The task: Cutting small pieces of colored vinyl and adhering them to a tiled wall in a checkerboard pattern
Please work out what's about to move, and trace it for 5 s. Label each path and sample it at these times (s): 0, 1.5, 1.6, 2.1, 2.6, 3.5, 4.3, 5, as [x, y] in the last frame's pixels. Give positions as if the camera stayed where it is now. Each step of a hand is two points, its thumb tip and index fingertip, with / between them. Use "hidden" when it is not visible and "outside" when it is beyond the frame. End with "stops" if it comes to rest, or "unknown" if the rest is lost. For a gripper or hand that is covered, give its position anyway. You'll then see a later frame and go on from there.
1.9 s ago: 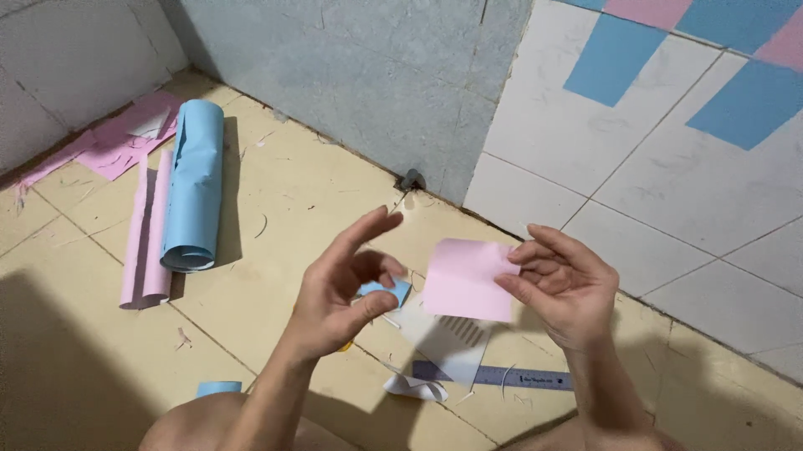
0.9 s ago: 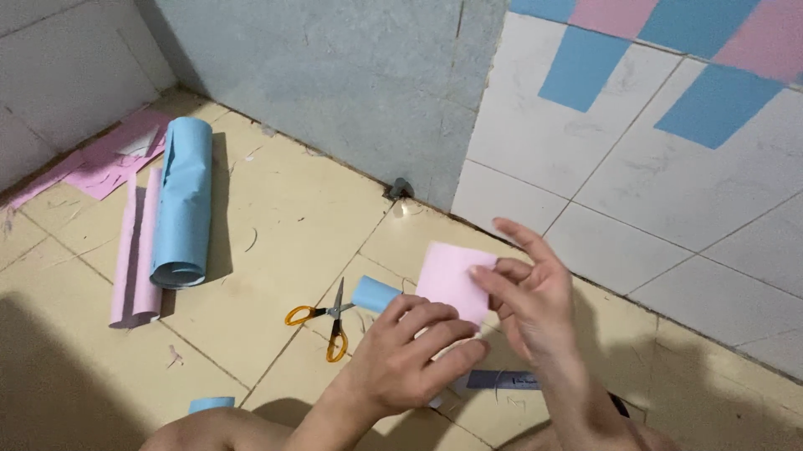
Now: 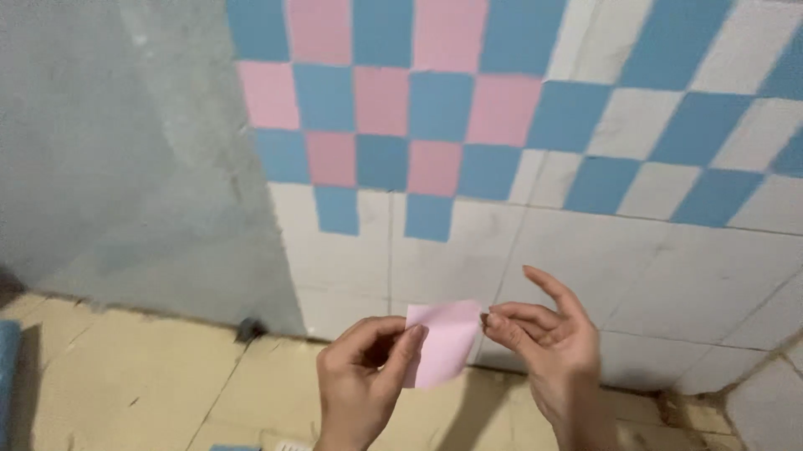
pink vinyl square: [442, 342] [553, 193] [551, 193] [549, 196] [546, 192] [555, 187] [552, 197] [556, 201]
left hand: [417, 338]/[414, 334] [542, 180]/[531, 189] [543, 180]/[529, 192] [538, 205]/[519, 224] [525, 214]/[508, 234] [546, 210]/[518, 214] [544, 223]/[520, 216] [535, 190]/[529, 185]
right hand: [498, 326]/[527, 272] [574, 185]/[631, 177] [571, 186]/[630, 177] [566, 197]/[625, 187] [559, 211]/[622, 199] [569, 213]/[618, 221] [572, 201]/[591, 210] [572, 207]/[607, 210]

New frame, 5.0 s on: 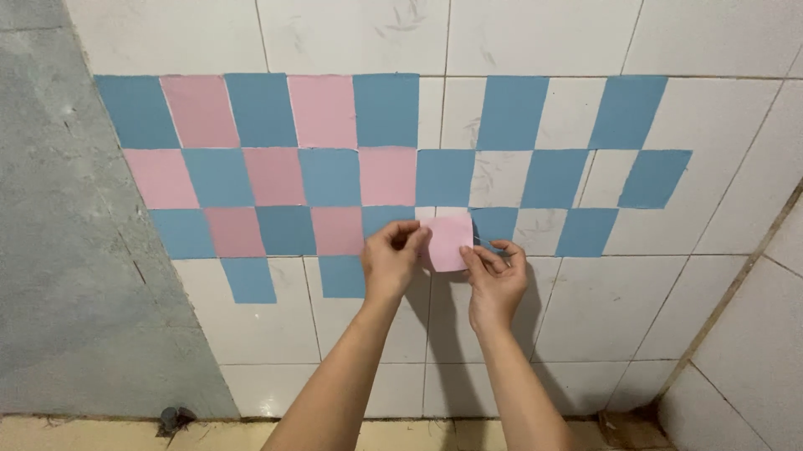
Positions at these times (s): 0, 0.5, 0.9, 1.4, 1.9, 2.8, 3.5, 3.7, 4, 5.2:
left hand: [425, 235]/[421, 230] [418, 223]/[413, 221] [419, 222]/[417, 222] [421, 222]/[418, 225] [431, 224]/[421, 227] [431, 222]/[420, 227] [432, 243]/[417, 247] [431, 239]/[421, 242] stops
right hand: [462, 245]/[493, 244] [449, 239]/[483, 244] [451, 239]/[485, 244] [451, 240]/[485, 247] [453, 237]/[487, 246] [451, 234]/[487, 243] [454, 248]/[492, 250] [454, 252]/[494, 253] [475, 234]/[511, 227] [455, 222]/[481, 220]

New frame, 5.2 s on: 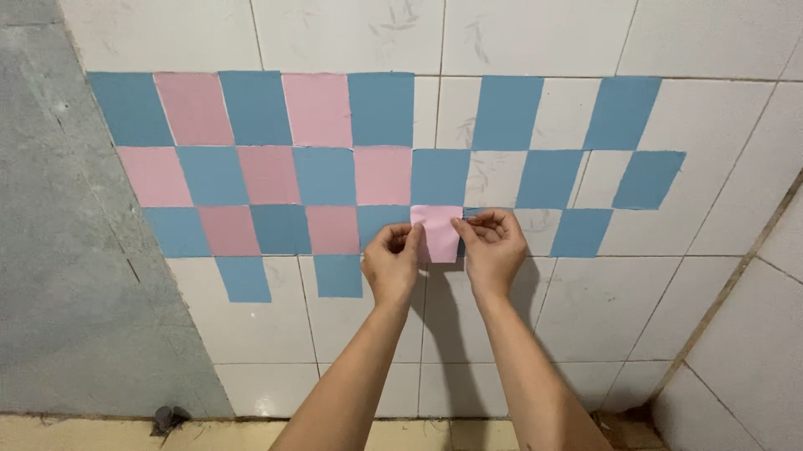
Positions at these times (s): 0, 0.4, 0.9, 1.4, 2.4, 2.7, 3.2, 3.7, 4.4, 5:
pink vinyl square: [437, 234] [437, 233] [439, 231] [438, 232] [434, 234] [433, 234] [436, 239] [441, 256] [437, 251] [435, 233]
left hand: [421, 231]/[417, 234] [420, 230]/[417, 232] [427, 230]/[419, 234] [429, 251]/[401, 254] [423, 256]/[397, 261] [426, 255]/[397, 261] [428, 252]/[417, 254] [428, 260]/[426, 259] [423, 234]/[420, 230] [419, 220]/[395, 212]
right hand: [452, 220]/[478, 217] [457, 221]/[476, 221] [456, 222]/[477, 219] [459, 222]/[476, 220] [456, 249]/[475, 239] [459, 250]/[471, 241] [452, 226]/[470, 211] [454, 246]/[470, 226] [451, 234]/[475, 207] [455, 216]/[481, 203]

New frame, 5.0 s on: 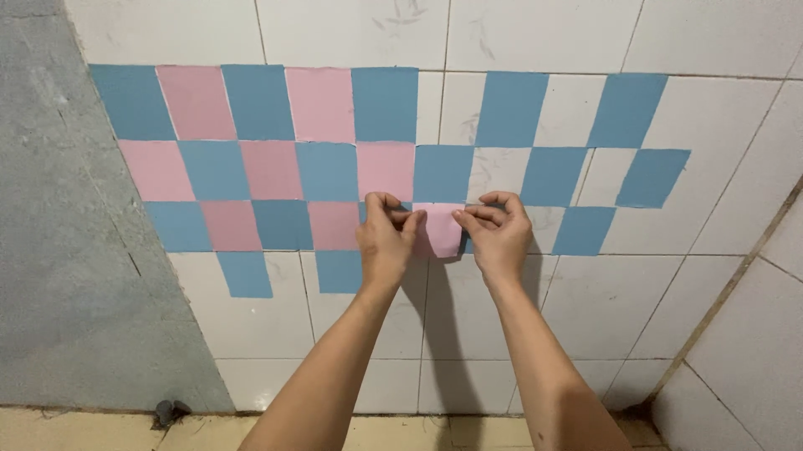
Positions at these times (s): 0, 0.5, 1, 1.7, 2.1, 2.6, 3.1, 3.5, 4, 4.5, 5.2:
left hand: [421, 217]/[396, 208] [421, 216]/[395, 207] [428, 210]/[396, 204] [416, 245]/[402, 248] [425, 246]/[413, 250] [417, 253]/[403, 255] [419, 253]/[403, 259] [417, 253]/[400, 255] [421, 253]/[397, 257] [420, 253]/[396, 257] [420, 212]/[418, 212]
right hand: [457, 214]/[483, 200] [457, 213]/[486, 201] [455, 211]/[484, 199] [444, 241]/[457, 228] [454, 233]/[485, 243] [447, 239]/[482, 240] [447, 239]/[484, 240] [447, 239]/[481, 240] [448, 241]/[478, 243] stops

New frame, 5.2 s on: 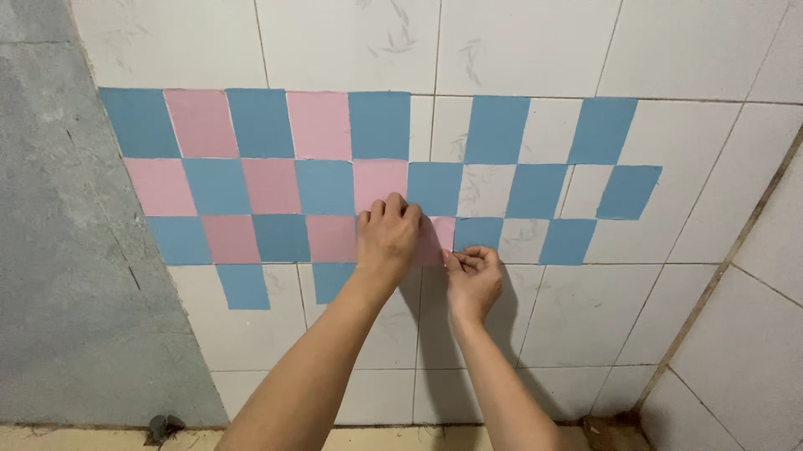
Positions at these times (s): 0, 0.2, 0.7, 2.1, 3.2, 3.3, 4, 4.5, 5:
left hand: [414, 224]/[412, 224] [417, 225]/[411, 224] [429, 237]/[400, 225] [415, 234]/[411, 234] [415, 229]/[412, 229] [414, 228]/[411, 230] [414, 231]/[407, 228] [412, 230]/[405, 230] [399, 225]/[385, 222]
right hand: [444, 254]/[465, 253] [445, 256]/[465, 255] [445, 254]/[466, 253] [445, 255]/[469, 258] [444, 255]/[458, 259] [445, 255]/[458, 260] [436, 231]/[433, 210] [445, 225]/[441, 199] [450, 216]/[445, 216]

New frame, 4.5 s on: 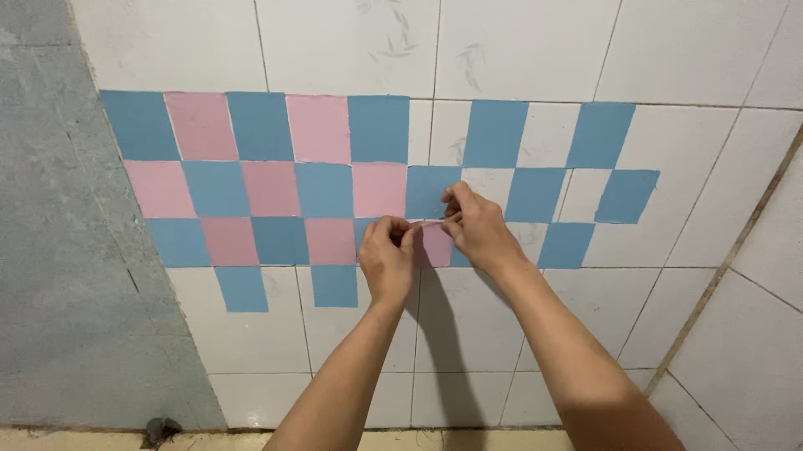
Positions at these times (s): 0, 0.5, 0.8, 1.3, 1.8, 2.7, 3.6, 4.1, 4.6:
left hand: [416, 234]/[408, 233] [403, 229]/[388, 225] [423, 277]/[437, 241] [407, 287]/[424, 234] [412, 216]/[415, 207] [411, 230]/[414, 222] [399, 219]/[389, 204] [407, 335]/[421, 271] [375, 338]/[396, 275]
right hand: [449, 229]/[446, 202] [454, 220]/[450, 220] [443, 271]/[427, 261] [442, 274]/[441, 259] [443, 227]/[450, 214] [450, 235]/[453, 223] [461, 226]/[465, 237] [455, 286]/[452, 274] [425, 295]/[421, 267]

